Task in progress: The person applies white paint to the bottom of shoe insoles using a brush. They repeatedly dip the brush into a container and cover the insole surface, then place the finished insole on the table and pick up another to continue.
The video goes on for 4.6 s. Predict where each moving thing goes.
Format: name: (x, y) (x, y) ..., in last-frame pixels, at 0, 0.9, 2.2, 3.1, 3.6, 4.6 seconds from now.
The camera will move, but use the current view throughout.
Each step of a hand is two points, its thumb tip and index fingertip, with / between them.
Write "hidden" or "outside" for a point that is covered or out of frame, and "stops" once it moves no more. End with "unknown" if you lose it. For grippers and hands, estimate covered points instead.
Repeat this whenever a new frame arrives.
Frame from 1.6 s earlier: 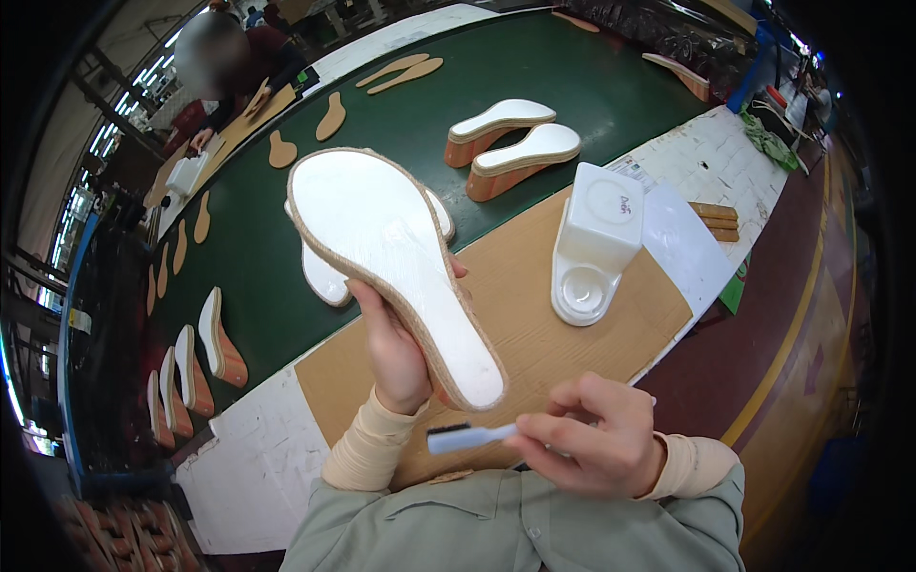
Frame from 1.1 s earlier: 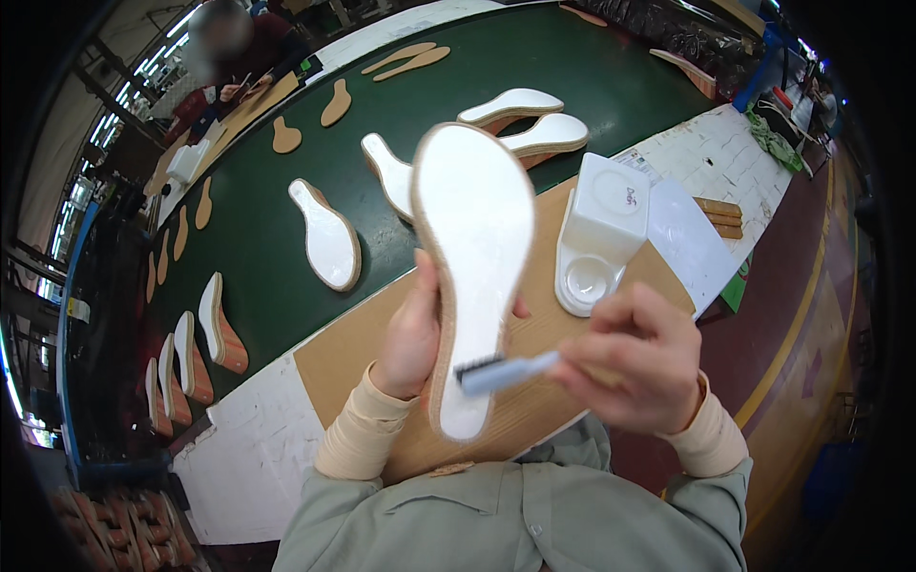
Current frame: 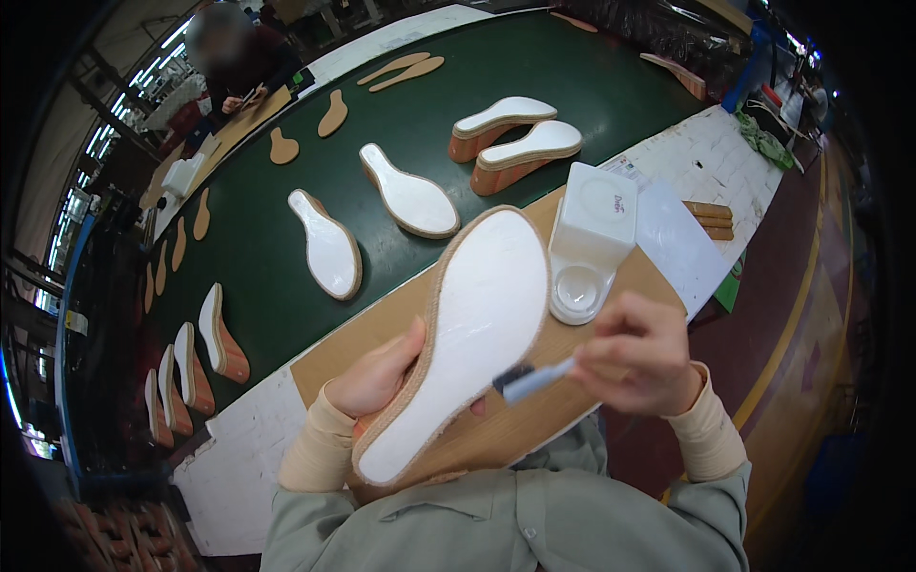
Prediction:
light blue brush with black bristles: (555, 372) (599, 300) (489, 305) (478, 453) (507, 359) (542, 388)
white-topped wedge shoe sole: (458, 340) (426, 333) (465, 274) (448, 301) (462, 323) (455, 353)
left hand: (413, 314)/(483, 338) (391, 330)/(412, 292) (381, 302)/(467, 260) (373, 279)/(466, 257) (384, 291)/(465, 273) (362, 324)/(443, 315)
right hand: (575, 361)/(588, 348) (607, 306)/(618, 307) (512, 330)/(524, 311) (506, 442)/(510, 437) (537, 352)/(546, 345) (557, 384)/(571, 372)

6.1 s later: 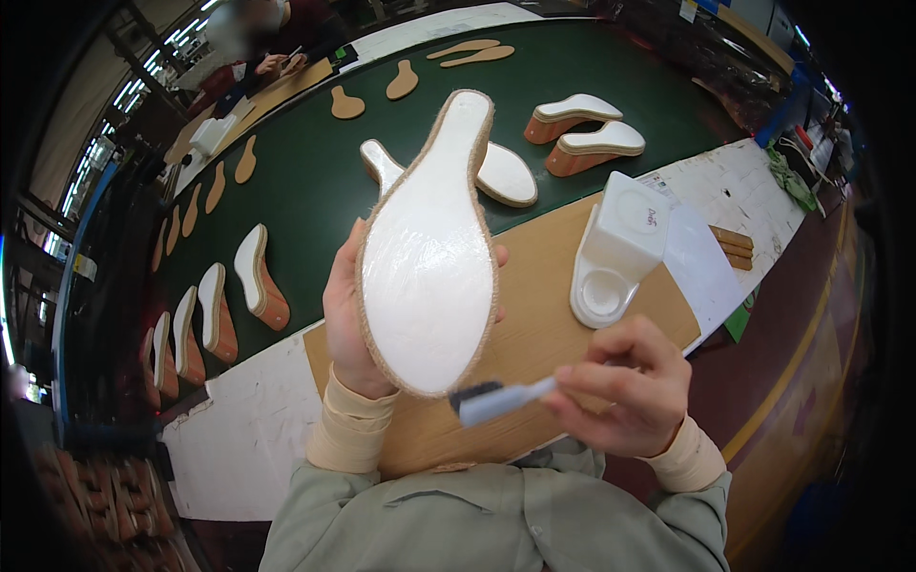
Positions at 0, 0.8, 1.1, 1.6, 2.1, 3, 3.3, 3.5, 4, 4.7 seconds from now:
light blue brush with black bristles: (527, 393) (482, 338) (479, 341) (565, 347) (621, 336) (623, 318) (615, 312) (611, 316) (553, 328) (545, 366)
white-topped wedge shoe sole: (434, 246) (436, 239) (433, 238) (337, 230) (328, 231) (355, 232) stops
white-topped wedge shoe sole: (259, 279) (259, 279) (259, 279) (259, 279) (259, 279) (262, 266) (335, 266) (429, 292) (505, 319) (486, 297)
left hand: (353, 227)/(440, 191) (344, 248)/(440, 206) (342, 256)/(441, 216) (311, 239)/(360, 198) (315, 241)/(330, 224) (245, 263)/(264, 246) (296, 286)/(335, 245) (358, 289)/(438, 286) (429, 309)/(510, 324) (407, 292)/(502, 298)
right hand: (548, 390)/(565, 375) (506, 344)/(515, 335) (503, 348)/(513, 335) (566, 361)/(583, 345) (623, 348)/(632, 346) (630, 325)/(641, 324) (619, 319)/(633, 320) (615, 320)/(628, 319) (568, 330)/(584, 321) (557, 373)/(588, 361)

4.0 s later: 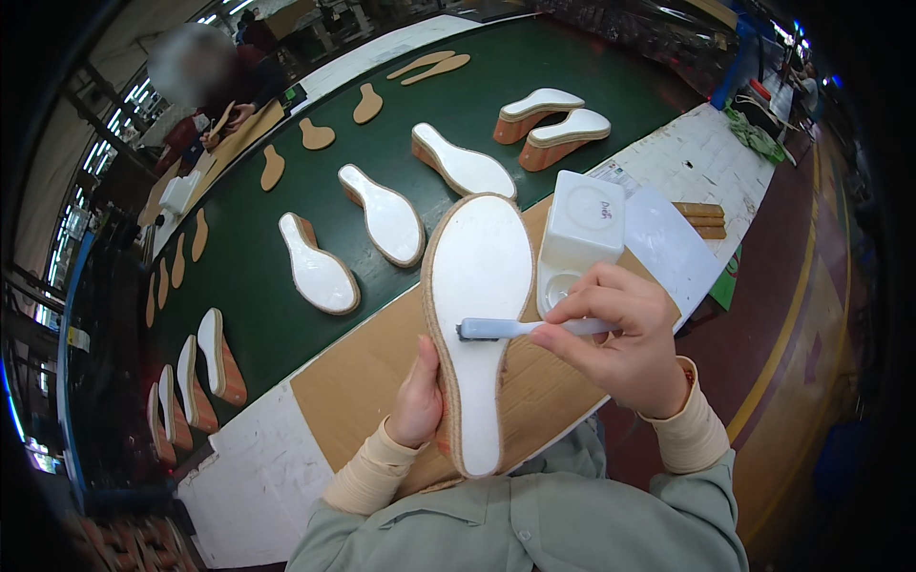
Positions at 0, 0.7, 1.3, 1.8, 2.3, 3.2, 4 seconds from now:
light blue brush with black bristles: (527, 329) (521, 368) (477, 411) (492, 440) (510, 438) (556, 366) (612, 281)
white-topped wedge shoe sole: (477, 329) (451, 311) (425, 305) (421, 303) (453, 319) (494, 355) (400, 285)
left hand: (405, 331)/(489, 332) (380, 319)/(475, 308) (362, 318)/(455, 306) (356, 296)/(445, 283) (394, 290)/(478, 301) (425, 324)/(490, 335) (422, 321)/(410, 272)
right hand: (542, 329)/(557, 317) (536, 372)/(564, 355) (506, 409)/(519, 398) (515, 436)/(532, 420) (529, 428)/(542, 413) (564, 364)/(583, 351) (614, 292)/(627, 288)

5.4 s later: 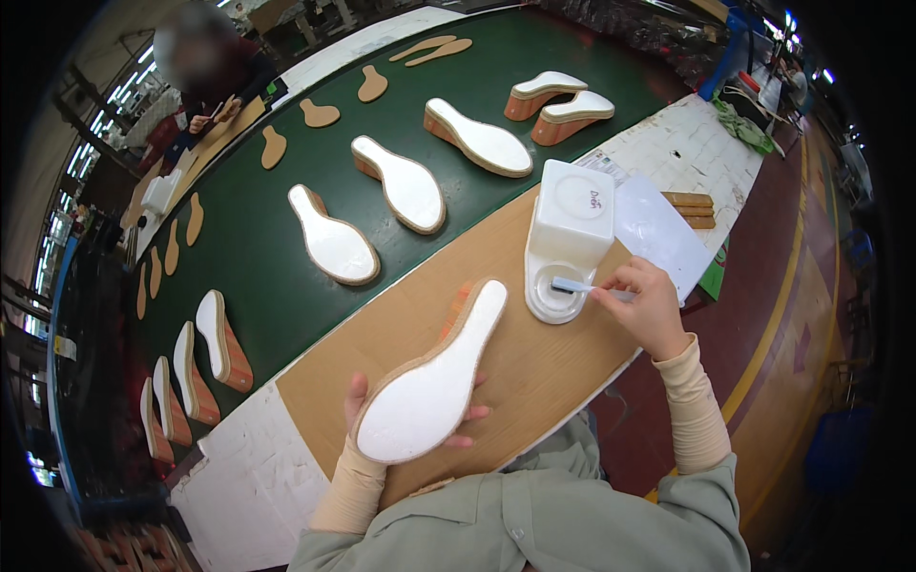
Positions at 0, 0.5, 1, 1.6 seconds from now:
light blue brush with black bristles: (590, 289) (581, 295) (516, 345) (510, 323)
white-topped wedge shoe sole: (434, 375) (428, 355) (461, 307) (437, 282)
left hand: (349, 372)/(456, 355) (383, 348)/(446, 330) (404, 313)/(473, 279) (356, 313)/(441, 253)
right hand: (596, 295)/(609, 292) (588, 299)/(603, 298) (531, 348)/(544, 333) (533, 343)/(553, 323)

